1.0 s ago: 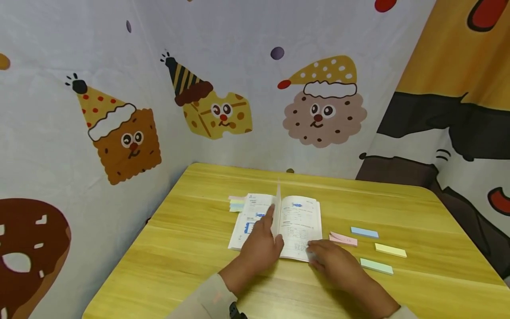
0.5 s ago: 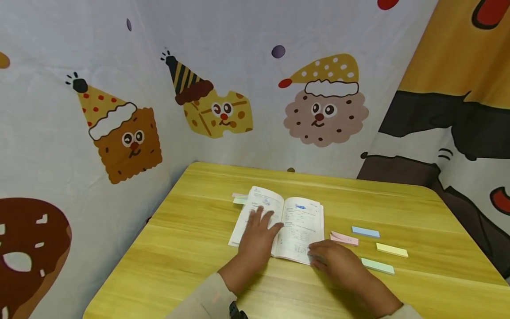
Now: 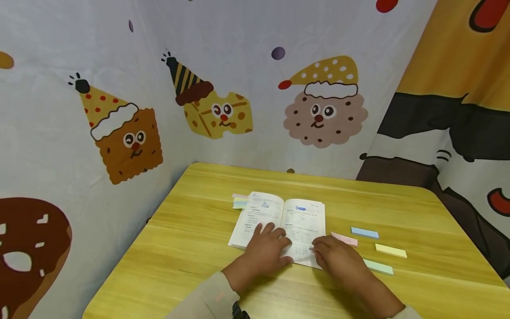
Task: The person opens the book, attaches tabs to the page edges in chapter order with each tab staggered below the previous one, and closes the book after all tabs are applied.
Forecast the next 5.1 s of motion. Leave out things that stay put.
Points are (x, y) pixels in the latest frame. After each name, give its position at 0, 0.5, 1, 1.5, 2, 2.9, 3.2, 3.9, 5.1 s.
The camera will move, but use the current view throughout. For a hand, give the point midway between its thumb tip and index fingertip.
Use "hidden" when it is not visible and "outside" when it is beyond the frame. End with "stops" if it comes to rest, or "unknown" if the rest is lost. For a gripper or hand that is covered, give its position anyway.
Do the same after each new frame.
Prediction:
pink sticky tab: (344, 237) (344, 237) (344, 237) (344, 237) (344, 237) (344, 237) (344, 237) (332, 237) (326, 230)
left hand: (293, 254) (289, 243) (269, 215) (290, 249) (292, 248) (269, 218) (282, 238) (287, 249) (287, 251)
right hand: (317, 253) (312, 255) (311, 260) (315, 261) (315, 245) (309, 257) (309, 258) (334, 237) (329, 231)

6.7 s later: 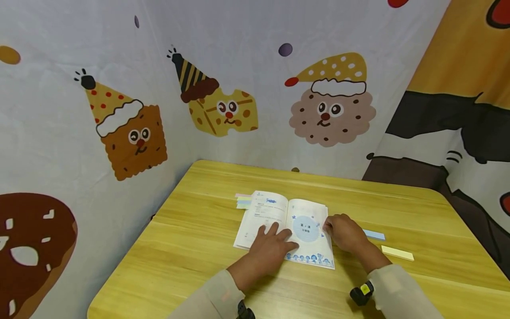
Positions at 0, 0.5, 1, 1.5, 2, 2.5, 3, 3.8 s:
paperback book with yellow cover: (286, 229) (286, 229) (286, 229) (285, 228) (281, 225) (287, 217) (296, 221) (298, 227)
right hand: (327, 229) (327, 228) (325, 242) (320, 265) (313, 264) (310, 263) (308, 263) (316, 270)

